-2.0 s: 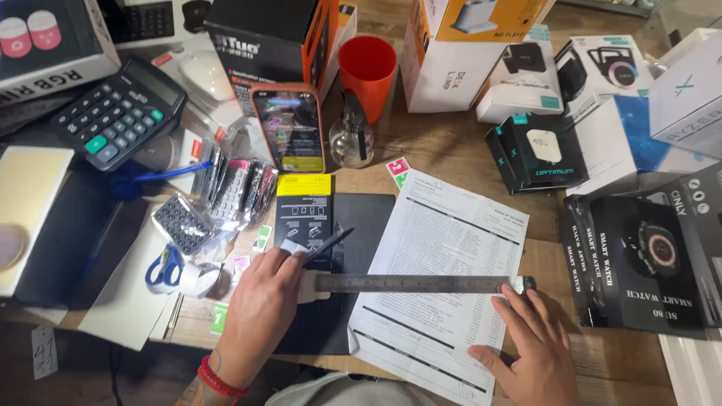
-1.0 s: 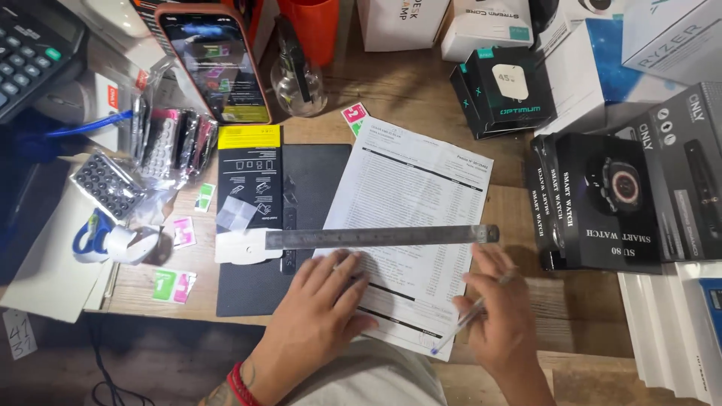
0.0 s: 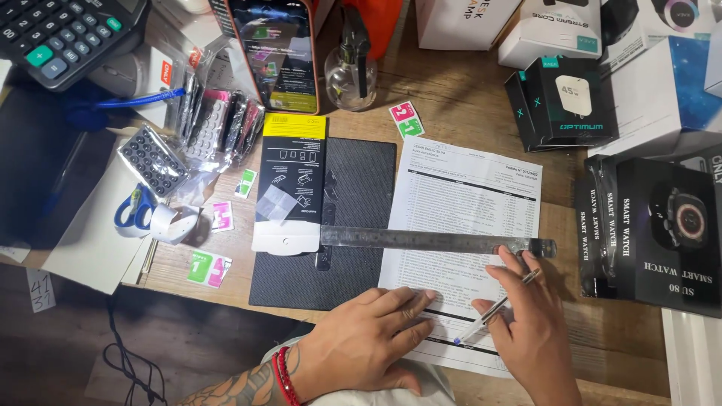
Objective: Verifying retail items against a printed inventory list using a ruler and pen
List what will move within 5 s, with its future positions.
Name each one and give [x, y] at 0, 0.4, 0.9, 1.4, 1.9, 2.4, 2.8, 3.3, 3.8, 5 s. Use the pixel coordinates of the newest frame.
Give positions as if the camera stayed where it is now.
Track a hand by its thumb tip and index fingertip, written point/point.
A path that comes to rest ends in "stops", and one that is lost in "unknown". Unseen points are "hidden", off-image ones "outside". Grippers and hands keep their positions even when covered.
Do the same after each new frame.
clear ballpoint pen: [496, 307] [503, 310] [509, 310] [512, 307] [517, 312] [523, 309] stops
metal ruler: [437, 241] [436, 245] [440, 248] [449, 244] [454, 233] stops
left hand: [426, 392]/[429, 323] [433, 392]/[432, 323] [444, 379]/[436, 318] [428, 322]/[421, 277] [441, 321]/[425, 259] [438, 309]/[418, 262] stops
right hand: [478, 304]/[489, 271] [486, 299]/[501, 276] [489, 306]/[502, 277] [490, 301]/[507, 277] [496, 304]/[510, 279] [499, 301]/[515, 277] stops

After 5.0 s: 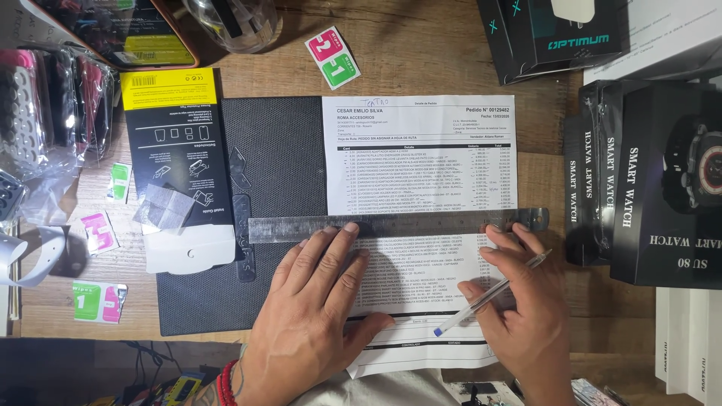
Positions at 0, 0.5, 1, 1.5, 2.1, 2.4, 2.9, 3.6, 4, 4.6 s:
metal ruler: [398, 224] [397, 224] [397, 225] [396, 225] [397, 224] [397, 224] [397, 229] [398, 237] [398, 235] [399, 241]

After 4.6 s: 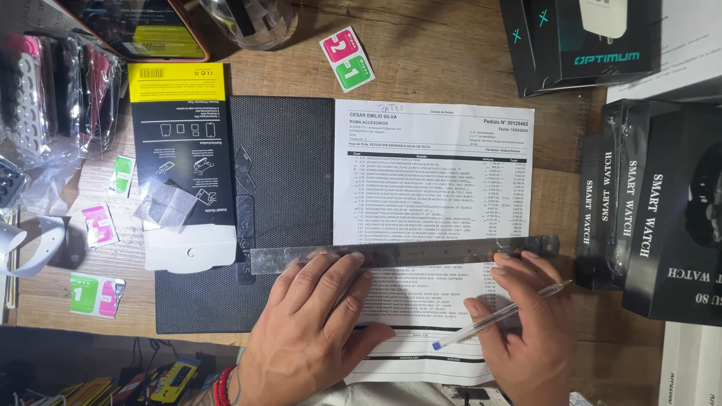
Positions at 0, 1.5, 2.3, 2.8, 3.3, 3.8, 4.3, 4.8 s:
metal ruler: [404, 253] [408, 240] stops
left hand: [393, 328]/[368, 279] [397, 326]/[368, 272] stops

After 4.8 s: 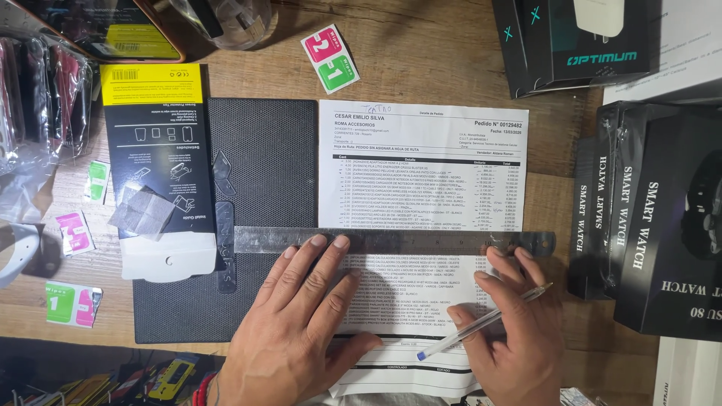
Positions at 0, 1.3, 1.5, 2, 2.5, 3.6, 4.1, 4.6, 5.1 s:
clear ballpoint pen: [486, 320] [474, 332] [473, 325] [476, 336] [477, 334] [482, 345] [473, 351] [475, 348] [476, 345]
bunch of bagged suction pads: [34, 97] [34, 97] [34, 97] [34, 97] [34, 97] [34, 97] [28, 67] hidden hidden
left hand: [382, 339]/[354, 277] [376, 351]/[348, 282] [360, 349]/[338, 287] [371, 346]/[349, 284] [372, 347]/[347, 286] [136, 158]/outside [84, 93]/outside [32, 84]/[10, 74] [109, 125]/[11, 41]
right hand: [454, 307]/[479, 280] [456, 305]/[480, 279] [452, 295]/[475, 271] [455, 306]/[476, 280] [454, 306]/[475, 276] [461, 300]/[494, 273] [450, 313]/[478, 280] stops

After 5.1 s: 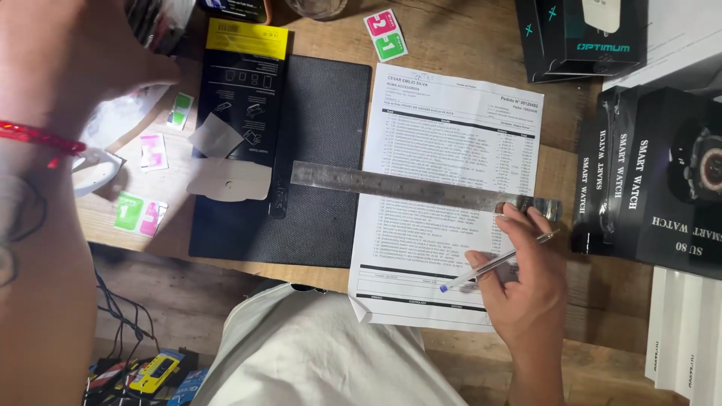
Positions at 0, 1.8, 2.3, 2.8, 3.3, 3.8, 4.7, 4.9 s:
clear ballpoint pen: [499, 261] [468, 251] [451, 240] [457, 257] [354, 122] [309, 83] stops
bunch of bagged suction pads: hidden [185, 67] [190, 98] [198, 144] [210, 217] [264, 216] [220, 185] [194, 187]
left hand: [187, 76]/outside [203, 94]/[165, 44] unknown
right hand: [473, 253]/[498, 223] [476, 259]/[506, 230] [487, 266]/[520, 239] [500, 266]/[528, 237] [322, 199]/[334, 141] [389, 195]/[394, 182] [313, 229]/[346, 212] [324, 220]/[315, 189]

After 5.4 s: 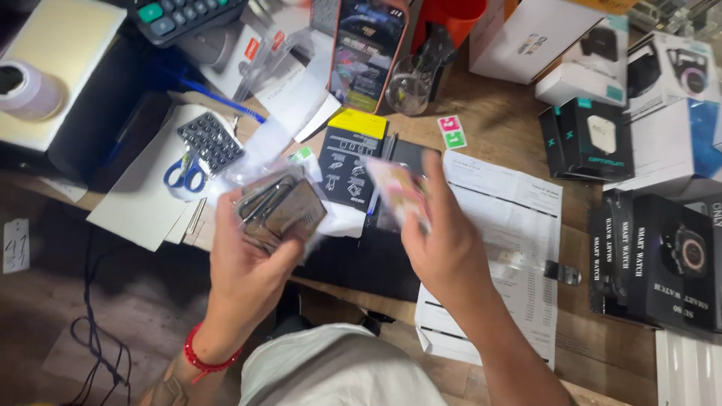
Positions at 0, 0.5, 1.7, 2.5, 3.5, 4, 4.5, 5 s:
bunch of bagged suction pads: [280, 210] [300, 222] [232, 213] [399, 257] [390, 264] [406, 251] [412, 255] [419, 242]
bagged black suction pad: hidden [343, 186] [319, 177] [351, 189] [326, 116] stops
bagged black suction pad: hidden hidden hidden [409, 235] [364, 199] [354, 166] stops
bagged grey suction pad: hidden hidden hidden hidden [380, 275] [369, 227] [360, 201] [366, 197]
bagged pink suction pad: hidden hidden hidden hidden [410, 242] [402, 241] [390, 233] [323, 142]
left hand: [301, 231]/[268, 187] [317, 241]/[295, 193] [253, 238]/[234, 190] [346, 214]/[335, 180] [365, 232]/[341, 210] [370, 255]/[355, 207] [368, 219]/[351, 176] [395, 267]/[385, 221]
right hand: [407, 221]/[422, 163] [331, 244]/[356, 219] [324, 237]/[342, 203] [397, 253]/[394, 220] [388, 254]/[380, 231] [401, 257]/[389, 230] [402, 256]/[394, 237] [405, 255]/[398, 224]

